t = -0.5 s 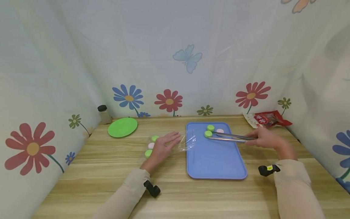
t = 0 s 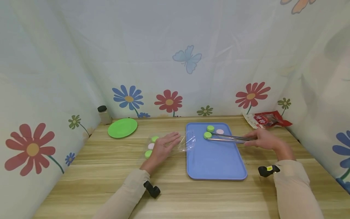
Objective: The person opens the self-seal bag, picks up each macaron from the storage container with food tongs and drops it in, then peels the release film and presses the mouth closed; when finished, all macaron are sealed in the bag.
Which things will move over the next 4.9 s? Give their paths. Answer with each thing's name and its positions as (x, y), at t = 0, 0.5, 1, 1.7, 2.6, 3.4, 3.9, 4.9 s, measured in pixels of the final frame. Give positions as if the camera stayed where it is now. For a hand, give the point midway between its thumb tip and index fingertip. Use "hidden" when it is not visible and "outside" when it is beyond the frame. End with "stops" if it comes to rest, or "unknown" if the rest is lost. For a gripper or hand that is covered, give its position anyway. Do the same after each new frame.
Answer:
metal food tongs: (231, 138) (220, 135) (197, 145) (184, 149) (185, 150) (227, 138) (241, 134) (221, 137)
green macaron: (208, 135) (196, 132) (169, 145) hidden hidden hidden hidden hidden
pink macaron: (220, 131) (220, 131) (220, 131) (220, 131) (220, 131) (220, 131) (219, 132) (197, 137)
right hand: (238, 141) (230, 138) (205, 146) (192, 151) (189, 152) (234, 141) (247, 138) (231, 141)

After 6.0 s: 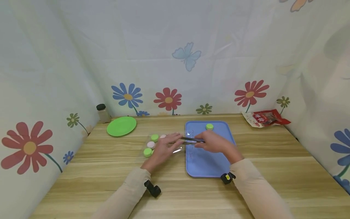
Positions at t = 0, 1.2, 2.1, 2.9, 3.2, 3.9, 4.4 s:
metal food tongs: (188, 141) (187, 141) (231, 130) (230, 131) (230, 132) (224, 131) (207, 140)
green macaron: (209, 127) (209, 127) (209, 127) (209, 127) (209, 127) (202, 127) (183, 141)
right hand: (191, 145) (190, 146) (235, 134) (235, 135) (234, 136) (233, 136) (213, 141)

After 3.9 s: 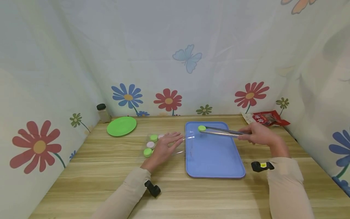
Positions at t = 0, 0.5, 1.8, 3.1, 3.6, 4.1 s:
metal food tongs: (224, 132) (207, 142) (189, 144) (240, 130) (242, 139) (242, 140)
green macaron: (202, 128) (183, 142) (157, 145) stops
right hand: (232, 137) (213, 143) (192, 146) (243, 137) (243, 146) (241, 147)

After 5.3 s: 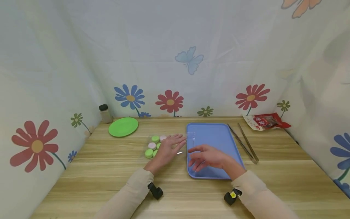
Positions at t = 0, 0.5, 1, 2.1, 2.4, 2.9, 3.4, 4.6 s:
clear self-seal bag: (170, 146) (169, 146) (171, 147) (161, 164) (160, 175) (159, 168) (159, 168) (161, 165)
green macaron: (155, 153) (155, 153) (158, 155) (165, 177) (169, 184) (169, 174) (169, 174) (171, 169)
pink macaron: (163, 138) (163, 138) hidden (149, 162) (145, 178) (145, 173) (146, 172) (148, 169)
green macaron: (159, 145) (159, 145) hidden (157, 169) (158, 181) (158, 173) (158, 172) (160, 169)
green macaron: (155, 139) (155, 139) (154, 138) (143, 169) (143, 189) (144, 183) (145, 183) (147, 179)
pink macaron: (152, 145) (152, 145) hidden (150, 178) (154, 193) (157, 184) (157, 184) (159, 179)
green macaron: (149, 153) (149, 153) hidden (157, 185) (165, 196) (168, 184) (168, 185) (170, 179)
left hand: (182, 139) (182, 139) (178, 128) (153, 150) (142, 161) (139, 157) (141, 164) (145, 144)
right hand: (186, 152) (181, 155) (181, 155) (185, 155) (179, 153) (177, 139) (177, 151) (179, 155)

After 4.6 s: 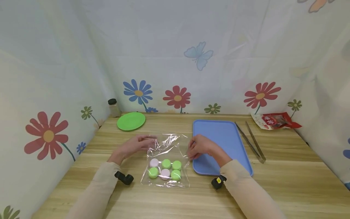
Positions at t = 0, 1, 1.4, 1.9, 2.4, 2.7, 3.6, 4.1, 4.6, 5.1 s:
right hand: (185, 152) (187, 138) (186, 134) (175, 121) (149, 129) (149, 130) (152, 125) (152, 130) (151, 132) (152, 130)

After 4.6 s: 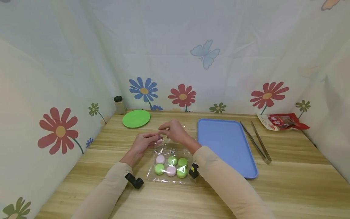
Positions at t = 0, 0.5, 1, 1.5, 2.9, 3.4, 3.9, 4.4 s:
thin clear release film strip: (163, 133) (164, 135) (175, 117) (279, 98) (235, 131) hidden hidden hidden
right hand: (156, 130) (157, 128) (177, 108) (283, 100) (234, 129) (232, 129) (230, 128) (228, 130)

